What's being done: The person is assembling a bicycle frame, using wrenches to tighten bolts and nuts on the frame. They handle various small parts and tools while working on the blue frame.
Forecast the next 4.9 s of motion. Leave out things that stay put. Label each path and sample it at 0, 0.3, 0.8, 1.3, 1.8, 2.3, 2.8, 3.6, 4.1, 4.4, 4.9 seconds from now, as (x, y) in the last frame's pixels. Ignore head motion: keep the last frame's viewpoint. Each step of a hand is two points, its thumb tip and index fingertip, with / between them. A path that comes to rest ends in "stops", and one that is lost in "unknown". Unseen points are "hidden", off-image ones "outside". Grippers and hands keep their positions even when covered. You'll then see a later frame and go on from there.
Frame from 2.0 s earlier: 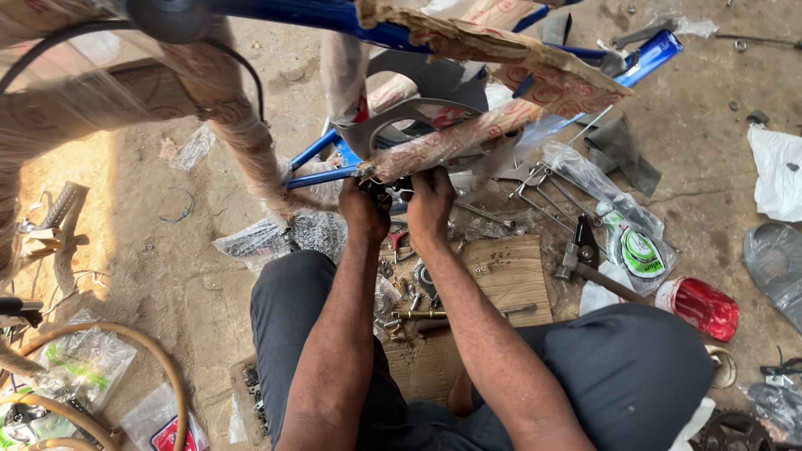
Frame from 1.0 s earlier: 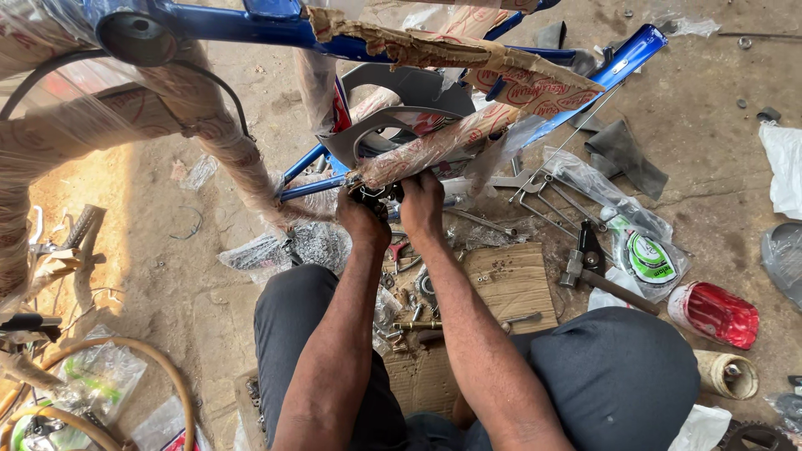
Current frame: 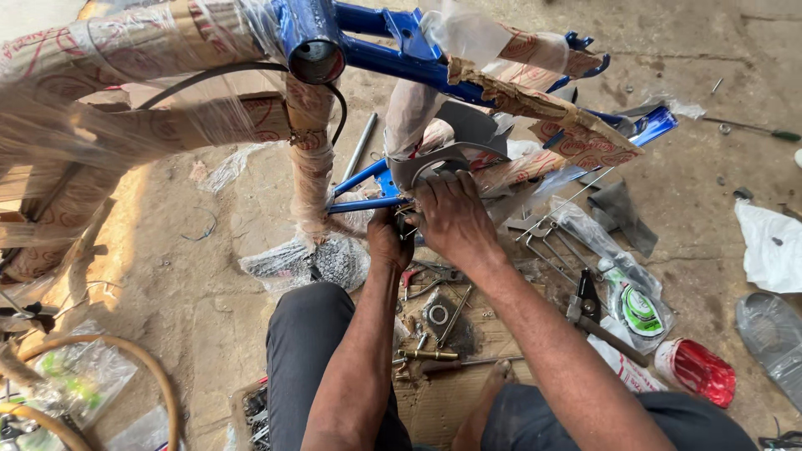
blue bicycle frame wrapped in cardboard and plastic: (309, 135) (316, 139) (293, 146) (275, 130) (248, 129) (285, 119) (317, 143) (312, 155) (336, 162) (338, 158) (342, 170)
black brake caliper: (405, 225) (404, 228) (395, 231) (384, 218) (390, 221) (395, 225) (401, 229) (407, 229) (414, 235) (408, 231) (414, 235)
left hand: (388, 199)/(401, 191) (386, 201)/(394, 198) (381, 206)/(389, 199) (372, 195)/(386, 187) (363, 198)/(375, 193) (378, 189)/(387, 190) (381, 195)/(386, 210) (390, 202)/(394, 208) (398, 207)/(403, 206) (391, 197)/(400, 190) (396, 203)/(405, 196)
right hand: (413, 216)/(422, 189) (400, 216)/(416, 189) (398, 211)/(413, 189) (402, 224)/(409, 179) (390, 203)/(398, 188) (398, 198)/(416, 178) (437, 241)/(446, 228) (451, 216)/(435, 211) (453, 225)/(440, 223) (437, 228)/(438, 209) (430, 217)/(424, 195)

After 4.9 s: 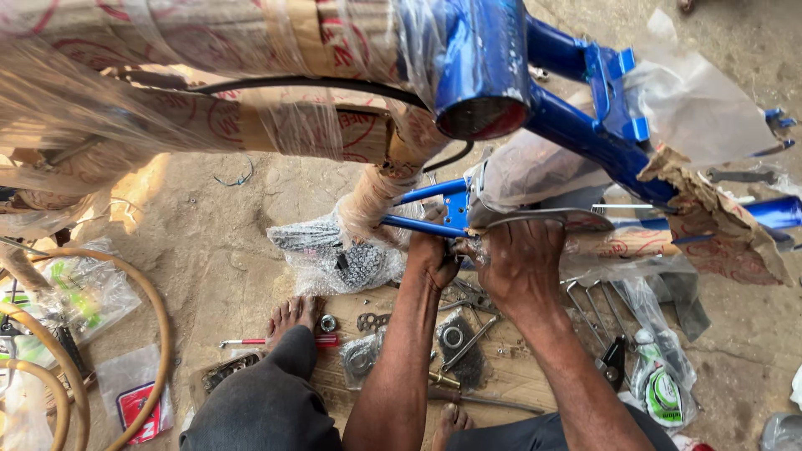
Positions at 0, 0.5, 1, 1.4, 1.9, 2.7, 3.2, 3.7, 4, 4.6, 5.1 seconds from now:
blue bicycle frame wrapped in cardboard and plastic: (403, 160) (402, 161) (403, 161) (404, 155) (376, 120) (353, 104) (358, 111) (357, 116) (353, 130) (353, 144) (373, 122)
black brake caliper: (457, 251) hidden hidden hidden (452, 237) (444, 227) (445, 225) (448, 220) (449, 229) (449, 223) (458, 234)
left hand: (449, 209)/(461, 205) (446, 211)/(456, 208) (447, 212)/(456, 210) (436, 197)/(443, 199) (427, 183)/(436, 190) (435, 192)/(442, 187) (434, 193)/(443, 180) (434, 195)/(439, 193) (434, 199)/(444, 186) (439, 197)/(445, 178) (445, 204)/(448, 186)
right hand: (487, 245)/(489, 222) (481, 246)/(487, 221) (486, 244)/(489, 222) (472, 237)/(487, 217) (492, 247)/(482, 242) (498, 227)/(498, 224) (504, 228)/(500, 226) (518, 299)/(516, 294) (502, 351)/(509, 339) (503, 342)/(505, 337) (493, 341)/(497, 341)

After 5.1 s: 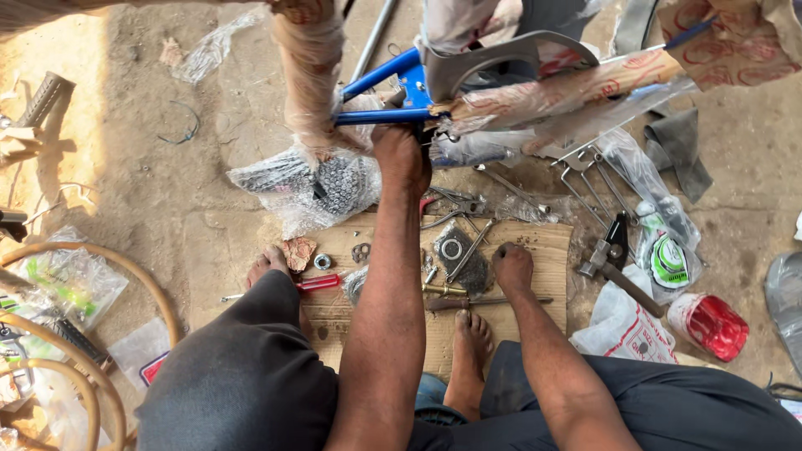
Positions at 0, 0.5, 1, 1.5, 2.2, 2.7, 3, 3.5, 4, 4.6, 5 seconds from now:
blue bicycle frame wrapped in cardboard and plastic: (307, 19) (369, 2) outside (374, 6) (376, 6) (338, 9) (345, 11) outside outside (281, 23) (299, 0)
black brake caliper: (432, 134) (451, 126) hidden hidden (451, 128) (439, 129) (443, 130) hidden hidden hidden hidden
small silver nut: (501, 252) (471, 214) hidden hidden (499, 217) (494, 195) (490, 199) hidden hidden hidden hidden
left hand: (412, 102)/(411, 82) (426, 92)/(427, 73) (423, 87)/(429, 87) (428, 92)/(424, 87) (428, 96)/(426, 78) (417, 97)/(422, 81) (419, 96)/(423, 83) (415, 89)/(413, 76) (410, 81)/(410, 73) (412, 92)/(412, 88) (415, 103)/(416, 100)
right hand: (495, 246)/(499, 245) (491, 209)/(495, 207) (428, 112)/(435, 99) (416, 121)/(420, 115) (477, 209)/(478, 204) (506, 205)/(489, 188) (490, 203)/(476, 185) (407, 105)/(409, 93) (411, 94)/(407, 80) (401, 103)/(387, 69) (433, 102)/(423, 78)

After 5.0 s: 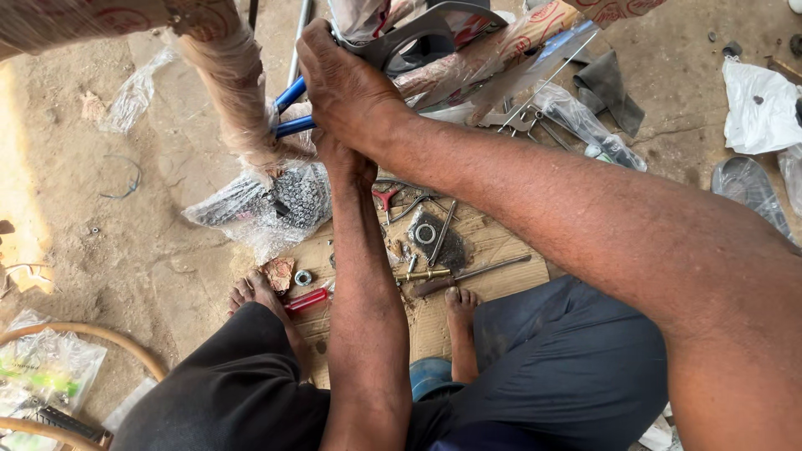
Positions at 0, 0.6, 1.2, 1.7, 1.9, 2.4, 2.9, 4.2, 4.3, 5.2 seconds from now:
blue bicycle frame wrapped in cardboard and plastic: (211, 25) (211, 29) (225, 23) (231, 29) (232, 29) (225, 28) (224, 25) (239, 25) (241, 28) (242, 31)
right hand: (368, 95)/(353, 75) (369, 90)/(355, 73) (380, 98)/(367, 82) (358, 100)/(359, 102) (352, 113)/(357, 112) (355, 113)/(358, 105) (348, 105)/(348, 94) (335, 102)/(342, 91) (333, 96)/(340, 85) (370, 94)/(359, 71)

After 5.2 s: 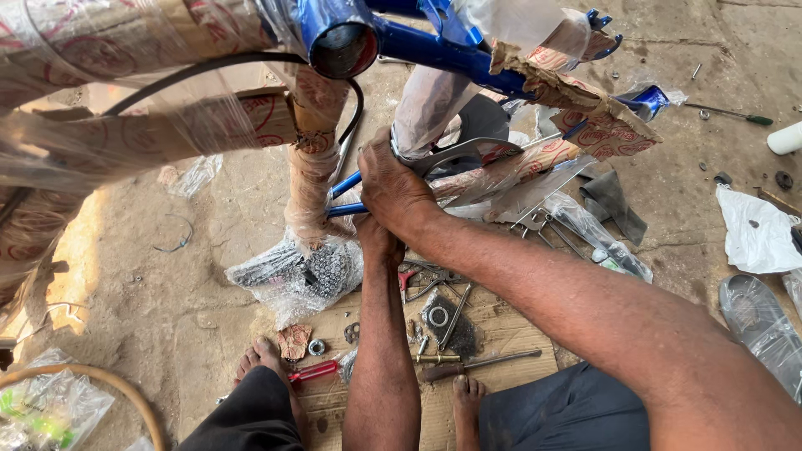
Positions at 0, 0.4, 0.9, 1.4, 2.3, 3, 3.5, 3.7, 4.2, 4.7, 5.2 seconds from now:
blue bicycle frame wrapped in cardboard and plastic: (316, 138) (320, 140) (304, 210) (337, 238) (337, 238) (302, 186) (269, 157) (261, 148) (335, 232) (287, 360) (260, 328)
left hand: (389, 195)/(391, 190) (389, 191)/(392, 189) (381, 193)/(386, 185) (344, 242)/(345, 243) (375, 285)/(375, 293) (432, 240)/(424, 217) (445, 242)/(428, 214) (441, 243)/(423, 214) (435, 335)/(427, 308) (435, 372)/(425, 352) (455, 364)/(447, 338)
right hand: (405, 190)/(399, 171) (403, 192)/(398, 175) (440, 277)/(437, 272) (415, 322)/(404, 306) (419, 309)/(407, 298) (525, 174)/(528, 175) (480, 160)/(466, 163) (470, 158)/(460, 157) (501, 269)/(486, 269) (503, 333)/(502, 326) (515, 309)/(515, 307)

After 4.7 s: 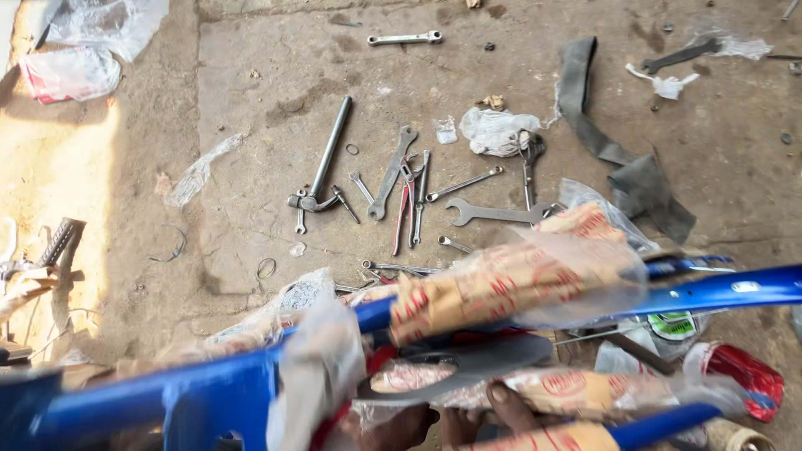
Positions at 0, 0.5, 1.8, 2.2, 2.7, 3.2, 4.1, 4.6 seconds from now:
blue bicycle frame wrapped in cardboard and plastic: (251, 382) (212, 357) (230, 207) stops
scrap of clear plastic wrap: hidden hidden hidden hidden hidden hidden (532, 201) (519, 215)
left hand: (413, 392)/(408, 367) (435, 384)/(432, 353) (380, 257)/(377, 237) (433, 281)/(434, 266) (440, 272)/(440, 255) (450, 276)/(449, 263) (423, 297)/(420, 277) (418, 286)/(417, 271)
right hand: (487, 355)/(488, 346) (494, 335)/(496, 332) (442, 212)/(452, 175) (516, 294)/(523, 259) (620, 249)/(623, 236) (601, 264)/(606, 247) (543, 217)/(539, 209) (481, 304)/(481, 288)

